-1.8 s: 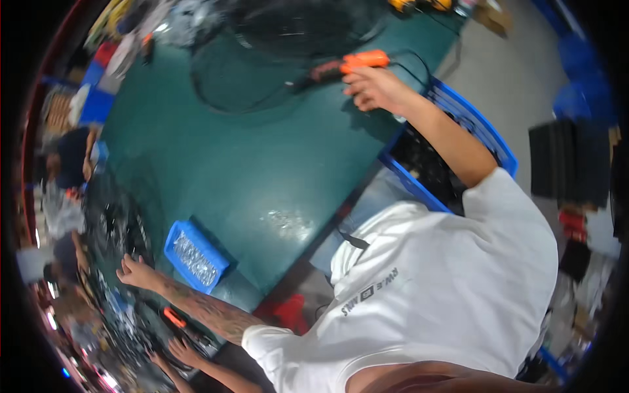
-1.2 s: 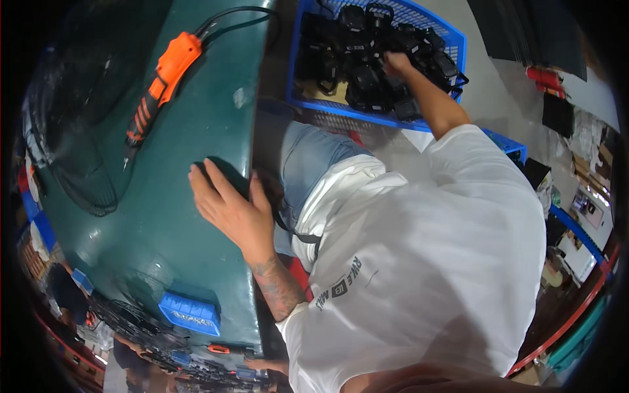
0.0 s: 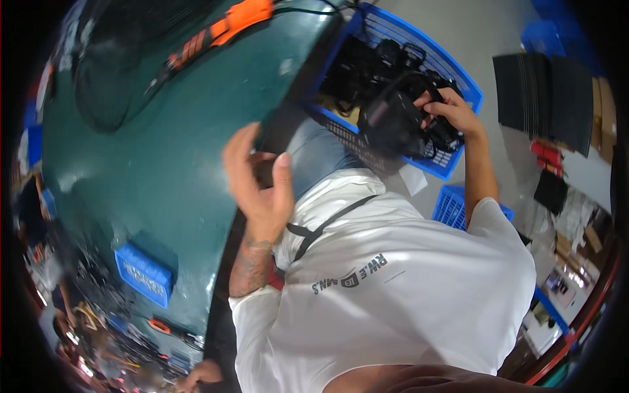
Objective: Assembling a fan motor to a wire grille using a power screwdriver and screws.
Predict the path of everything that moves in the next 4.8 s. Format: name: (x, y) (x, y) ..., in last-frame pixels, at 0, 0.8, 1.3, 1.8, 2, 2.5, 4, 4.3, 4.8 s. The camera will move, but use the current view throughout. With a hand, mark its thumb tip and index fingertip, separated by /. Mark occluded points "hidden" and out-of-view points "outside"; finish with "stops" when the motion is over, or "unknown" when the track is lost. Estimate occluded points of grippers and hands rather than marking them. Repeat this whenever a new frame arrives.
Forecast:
black fan motor with handle: (398, 120) (174, 243) (175, 239) (169, 234) (168, 231) (163, 237) stops
round black wire fan grille: (118, 64) (118, 64) (118, 64) (118, 64) (110, 58) (33, 165) (198, 204) (203, 201) (203, 188)
left hand: (289, 155)/(255, 125) (220, 227)/(169, 240) (229, 222)/(178, 239) (222, 217)/(172, 243) (221, 215)/(173, 241) (182, 253)/(155, 264) (193, 310)/(191, 277) (194, 312)/(191, 277) (150, 292)/(142, 288)
right hand: (427, 105)/(417, 104) (179, 224)/(158, 196) (210, 237)/(158, 215) (141, 104)/(149, 88) (128, 58)/(132, 64) (57, 180)/(45, 166) (220, 149)/(202, 105) (212, 145)/(200, 106) outside/(250, 17)

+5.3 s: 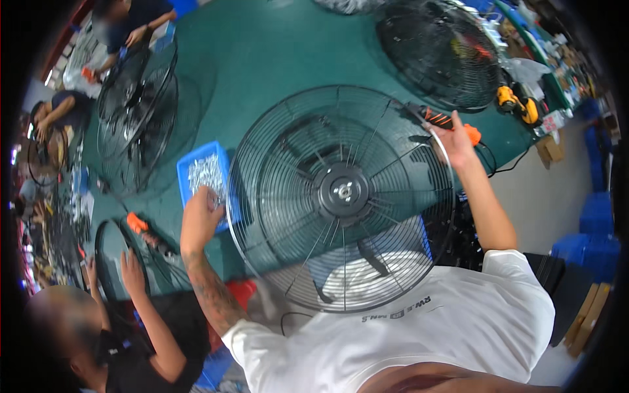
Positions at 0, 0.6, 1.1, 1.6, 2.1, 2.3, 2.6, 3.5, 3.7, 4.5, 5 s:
orange and black power screwdriver: (447, 124) (483, 119) (533, 130) (524, 135) (530, 127) (503, 126) (504, 165) (422, 131) (375, 130) (349, 147) (366, 116)
handful of silver screws: (212, 198) (188, 201) (150, 211) (183, 186) (254, 158) (334, 186) (378, 198) (299, 217) hidden hidden hidden
left hand: (219, 208)/(212, 200) (184, 195)/(188, 193) (139, 218)/(137, 197) (170, 180)/(178, 165) (250, 146)/(258, 148) (336, 154)/(349, 170) (387, 203)/(378, 196) (317, 218)/(307, 184) (228, 249)/(220, 230) (231, 239)/(237, 230) (235, 239)/(243, 230)
right hand: (453, 110)/(423, 124) (473, 106)/(454, 112) (541, 124)/(518, 102) (536, 131)/(513, 110) (560, 121)/(543, 90) (553, 114)/(527, 67) (564, 161)/(546, 106) (487, 87)/(448, 65) (392, 70)/(380, 73) (328, 121)/(332, 117) (343, 125)/(322, 101)

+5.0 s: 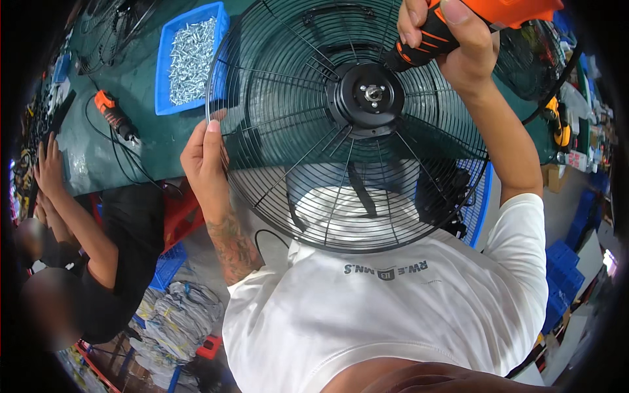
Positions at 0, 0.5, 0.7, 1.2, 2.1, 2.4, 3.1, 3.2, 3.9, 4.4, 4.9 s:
orange and black power screwdriver: (462, 22) (522, 30) (528, 128) (522, 168) (374, 14) outside (386, 5) (378, 1) (535, 63) (533, 206) (515, 173)
handful of silver screws: hidden hidden (329, 157) (344, 169) (206, 169) hidden hidden hidden hidden (379, 172) hidden
left hand: (210, 124)/(224, 114) (223, 160)/(230, 141) (331, 161)/(326, 152) (355, 175)/(344, 167) (194, 162)/(203, 133) (221, 136)/(232, 118) (221, 136)/(238, 116) (221, 138)/(238, 118) (258, 129)/(287, 127) (377, 178)/(373, 166) (336, 161)/(325, 133)

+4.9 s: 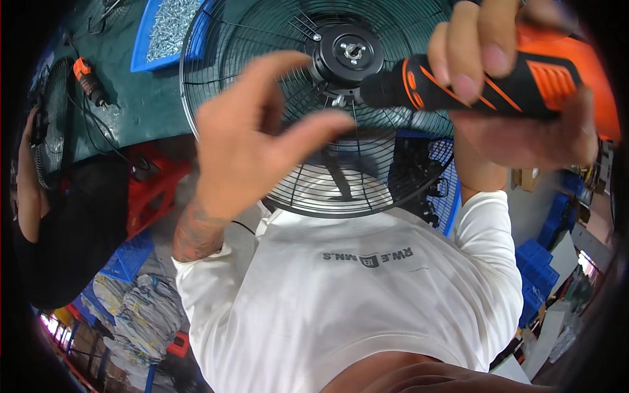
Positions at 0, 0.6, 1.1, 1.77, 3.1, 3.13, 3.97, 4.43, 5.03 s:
orange and black power screwdriver: (506, 84) (321, 14) (358, 11) (524, 147) (478, 34) (476, 34) (542, 34) (454, 19) outside
round black wire fan grille: (338, 71) (338, 71) (338, 71) (338, 71) (337, 75) (336, 75) (330, 69) (315, 76) (318, 74)
handful of silver screws: hidden hidden (237, 69) (329, 115) hidden hidden hidden hidden hidden
left hand: (310, 105)/(300, 74) (204, 58)/(217, 35) (242, 67)/(261, 48) (331, 126)/(330, 110) (199, 64)/(183, 49) (199, 65)/(183, 49) (192, 63)/(185, 29) stops
right hand: (592, 128)/(542, 21) (410, 63)/(349, 2) (398, 37)/outside unknown

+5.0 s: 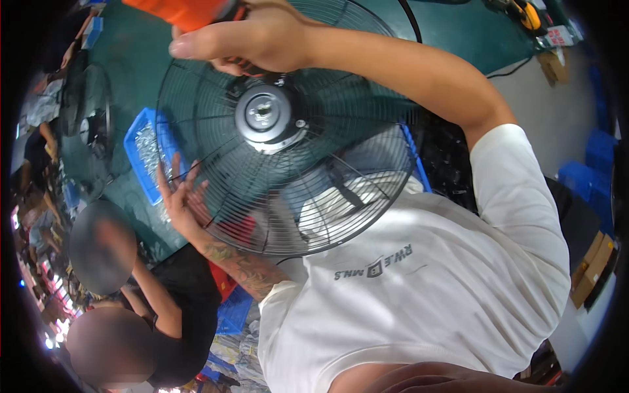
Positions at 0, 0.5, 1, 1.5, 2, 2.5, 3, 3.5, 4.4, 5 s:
orange and black power screwdriver: (201, 12) hidden (503, 54) (500, 103) (435, 7) (420, 11) stops
black fan motor with handle: (265, 113) (274, 113) (60, 114) (85, 115) (89, 123) stops
round black wire fan grille: (280, 120) (280, 120) (84, 94) (94, 103) (97, 114) (96, 122) stops
black fan motor with handle: hidden hidden hidden hidden hidden hidden hidden (440, 130) (410, 149) (277, 111)
left hand: (183, 185)/(160, 161) (207, 208)/(207, 172) (80, 198)/(74, 178) (80, 148)/(82, 141) (85, 148)/(88, 146) (89, 137)/(83, 147) (387, 125)/(383, 77) (384, 120)/(397, 81) (397, 208)/(380, 111) (305, 149)/(246, 127)

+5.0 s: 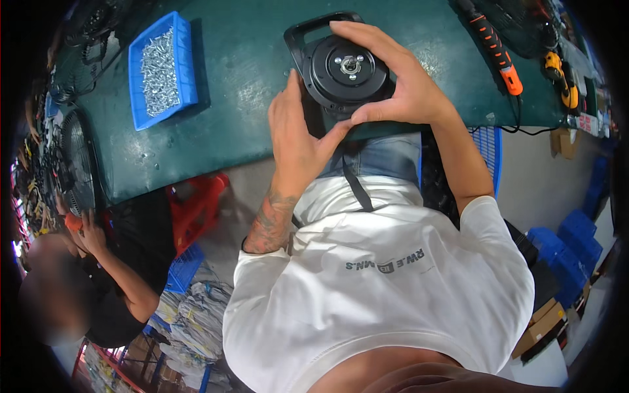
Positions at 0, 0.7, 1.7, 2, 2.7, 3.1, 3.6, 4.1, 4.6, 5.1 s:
black fan motor with handle: (346, 71) (348, 72) (348, 76) (340, 84) (348, 65) stops
round black wire fan grille: (511, 20) (511, 20) outside outside hidden (372, 41) (339, 68) (340, 76) (339, 78) (349, 81)
left hand: (349, 123)/(297, 73) (350, 124)/(300, 69) (354, 127)/(297, 74) (353, 139)/(302, 83) (320, 110)/(275, 74) (151, 145)/(206, 76) (178, 197)/(212, 118) (176, 132)/(225, 95) (168, 118)/(221, 89) (132, 139)/(140, 122)

